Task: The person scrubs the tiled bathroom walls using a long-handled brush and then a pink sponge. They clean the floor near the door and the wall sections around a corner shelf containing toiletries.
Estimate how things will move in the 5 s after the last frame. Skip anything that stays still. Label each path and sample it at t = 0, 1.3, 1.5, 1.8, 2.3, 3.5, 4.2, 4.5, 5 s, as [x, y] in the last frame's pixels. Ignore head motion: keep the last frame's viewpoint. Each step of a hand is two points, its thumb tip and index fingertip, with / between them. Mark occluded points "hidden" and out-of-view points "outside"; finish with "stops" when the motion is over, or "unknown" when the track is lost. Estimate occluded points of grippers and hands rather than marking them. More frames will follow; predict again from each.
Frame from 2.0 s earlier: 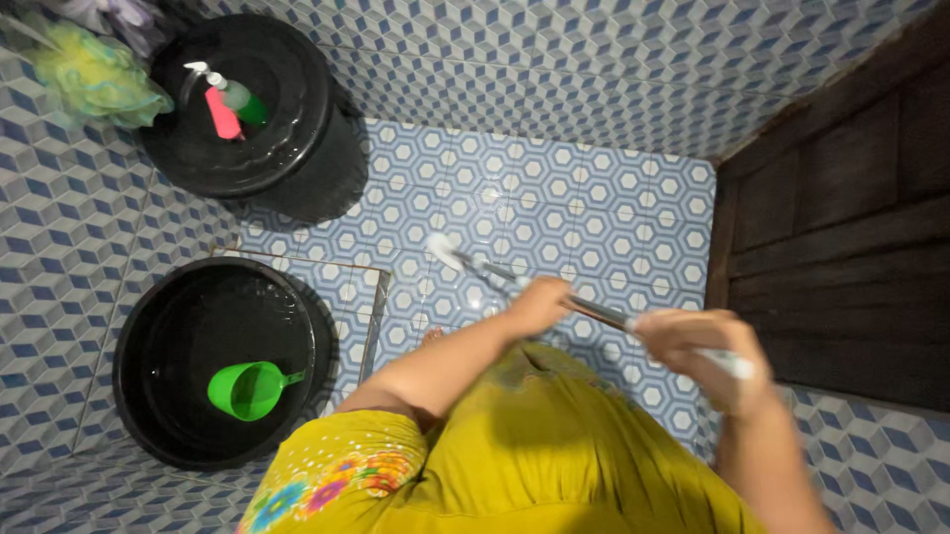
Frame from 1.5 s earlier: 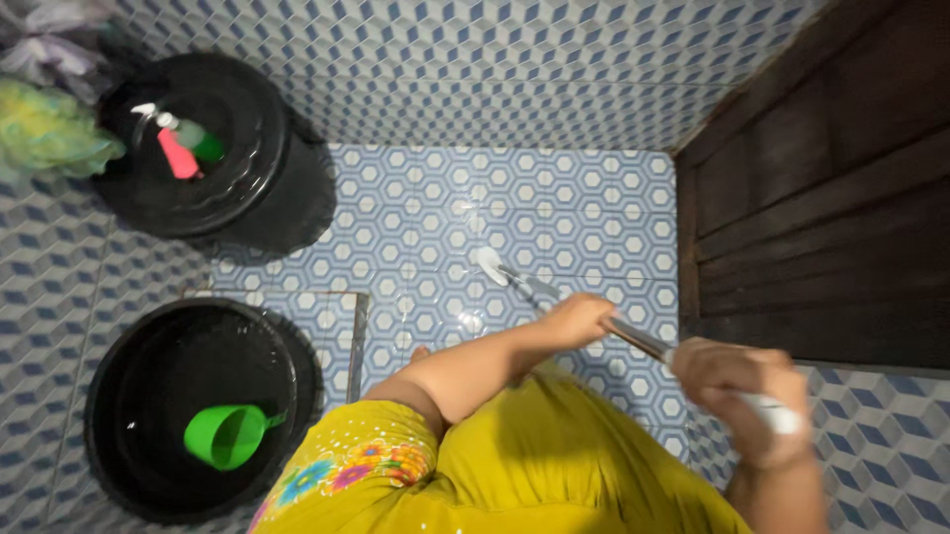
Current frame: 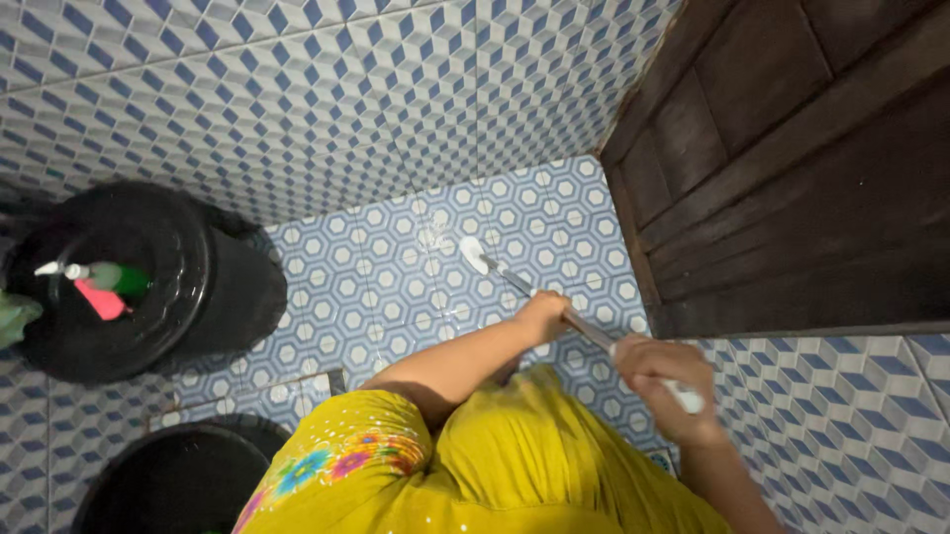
long-handled brush with metal pole and white head: [568, 317] [614, 284] [610, 269] [617, 238] [682, 226] [825, 278] [847, 310] [829, 310] [809, 300]
left hand: [566, 326]/[564, 319] [608, 301]/[608, 292] [604, 283]/[607, 275] [604, 259]/[605, 250] [656, 245]/[653, 238] [779, 296]/[773, 287] [797, 331]/[795, 326] [783, 323]/[779, 316] [771, 318]/[782, 307]
right hand: [634, 380]/[632, 388] [683, 343]/[672, 334] [672, 314]/[668, 320] [677, 265]/[673, 280] [767, 253]/[768, 261] outside outside outside outside

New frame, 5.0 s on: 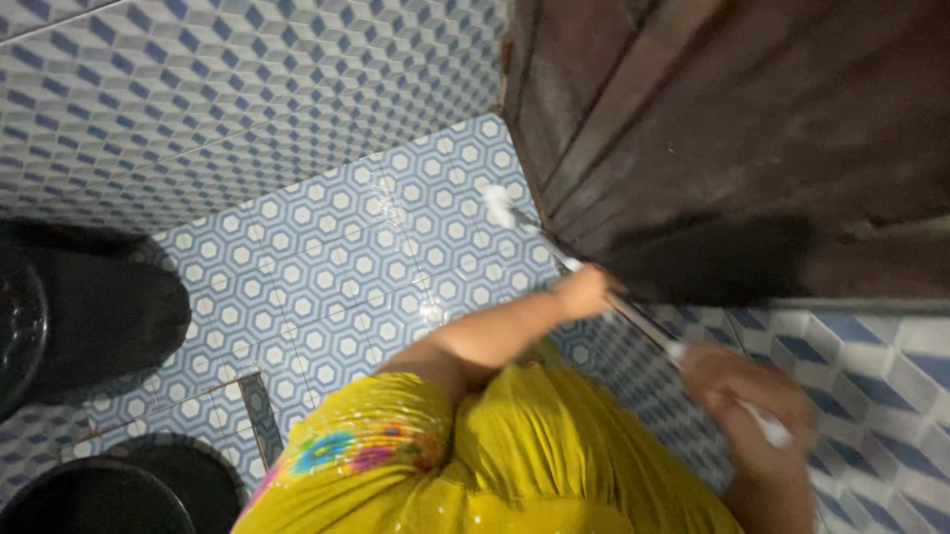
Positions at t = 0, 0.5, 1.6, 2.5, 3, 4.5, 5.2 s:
long-handled brush with metal pole and white head: [609, 300] [483, 307] [393, 374] [179, 499] [22, 495] outside outside
left hand: [611, 304]/[623, 291] [517, 304]/[517, 297] [509, 336]/[504, 328] [386, 356]/[386, 347] [269, 353]/[266, 342] outside outside
right hand: [716, 405]/[712, 403] [622, 372]/[620, 375] [607, 402]/[614, 409] [345, 458]/[379, 446] [117, 450]/[162, 433] outside outside

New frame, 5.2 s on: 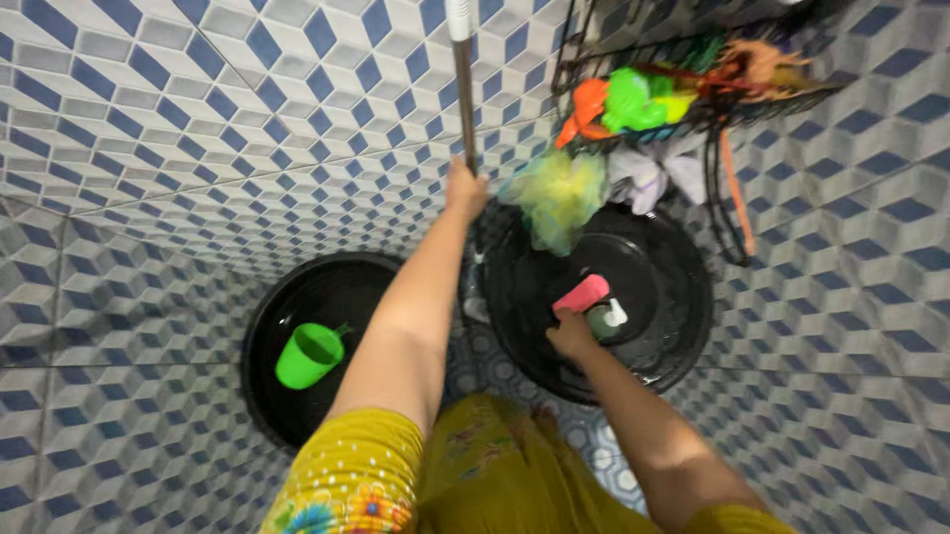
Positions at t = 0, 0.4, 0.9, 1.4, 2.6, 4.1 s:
pink scrubbing sponge: [580, 295] [598, 286] [556, 281] [639, 316] hidden hidden
left hand: [486, 174]/[453, 151] [494, 240]/[471, 211] [520, 252]/[502, 228] [647, 318]/[640, 306] outside unknown
right hand: [545, 325]/[556, 303] [560, 268]/[602, 259] [565, 265]/[569, 244] [666, 320]/[667, 286] unknown

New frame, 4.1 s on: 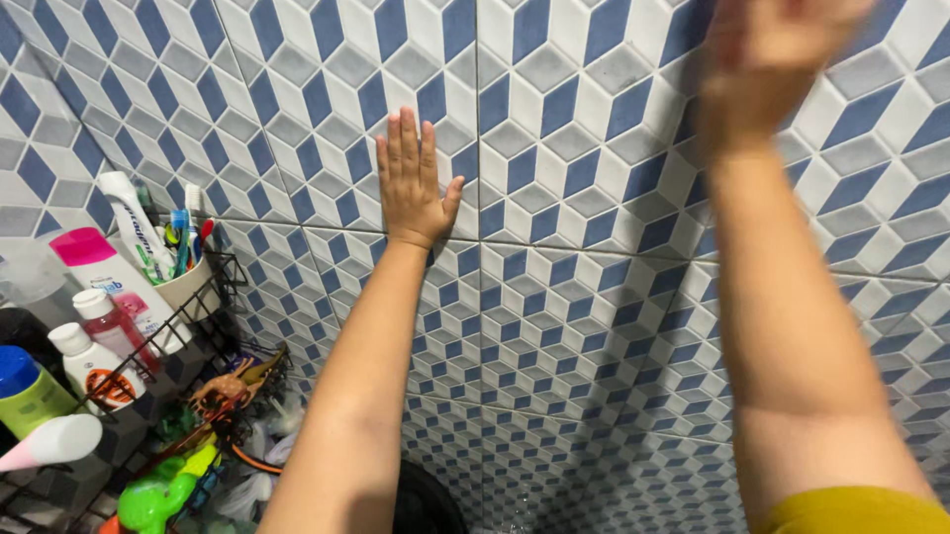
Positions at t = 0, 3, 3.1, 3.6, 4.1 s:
pink scrubbing sponge: [730, 21] [148, 6] outside [232, 76] hidden
left hand: [462, 174]/[425, 120] [398, 274]/[304, 220] [398, 275]/[304, 220] [400, 274]/[302, 229] [399, 273]/[293, 244]
right hand: [708, 23]/outside [177, 29]/[154, 17] [176, 26]/[150, 14] [267, 96]/[246, 65] [290, 5]/outside

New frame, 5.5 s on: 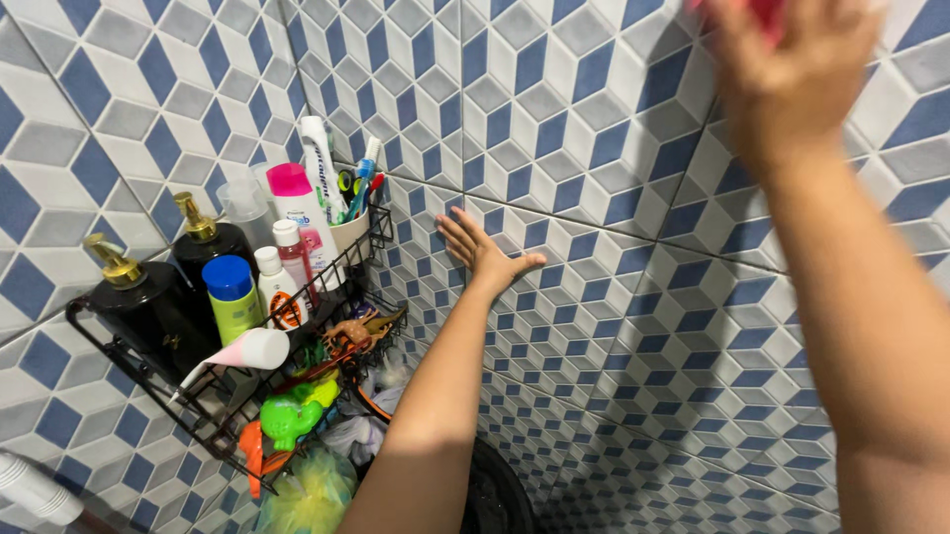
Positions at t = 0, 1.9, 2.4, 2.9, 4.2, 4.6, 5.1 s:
pink scrubbing sponge: [750, 12] outside [295, 36] [415, 32] [430, 242] [411, 303] [378, 263]
left hand: [545, 256]/[451, 209] [541, 272]/[460, 219] [533, 276]/[460, 216] [530, 268]/[456, 212] [451, 243]/[414, 241] [420, 298]/[396, 303] [386, 256]/[366, 259]
right hand: [721, 62]/[704, 36] outside [316, 60]/[306, 56] [442, 43]/[444, 35] [650, 349]/[686, 328] [648, 352]/[683, 332] [644, 353]/[679, 333]

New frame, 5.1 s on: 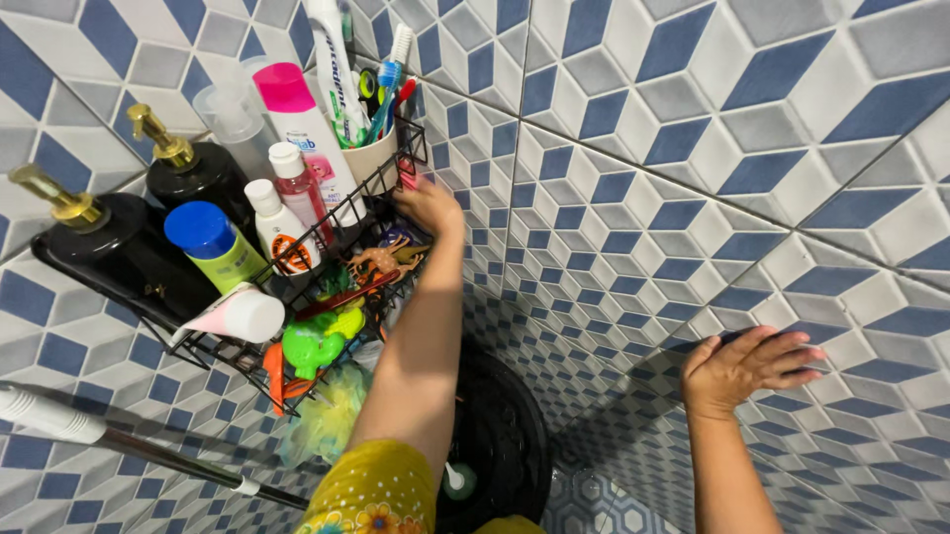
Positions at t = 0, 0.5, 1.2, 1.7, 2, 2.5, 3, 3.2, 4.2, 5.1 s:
pink scrubbing sponge: [408, 181] [482, 292] [480, 230] [530, 130] [530, 235] [597, 168] [633, 189] [651, 159] [682, 338] [614, 328]
left hand: [417, 174]/[395, 175] [506, 288]/[480, 289] [502, 235]/[465, 225] [564, 153]/[519, 120] [560, 245]/[517, 225] [627, 197]/[596, 166] [659, 207]/[634, 176] [681, 196]/[660, 159] [701, 353]/[701, 333] [636, 326]/[588, 317]
right hand: [712, 336]/[771, 329] [706, 339]/[765, 325] [699, 341]/[752, 323] [725, 369]/[779, 344] [740, 368]/[804, 346] [778, 395]/[833, 370] [823, 387]/[899, 371] [814, 387]/[891, 368] [799, 386]/[867, 367] [780, 386]/[839, 364]

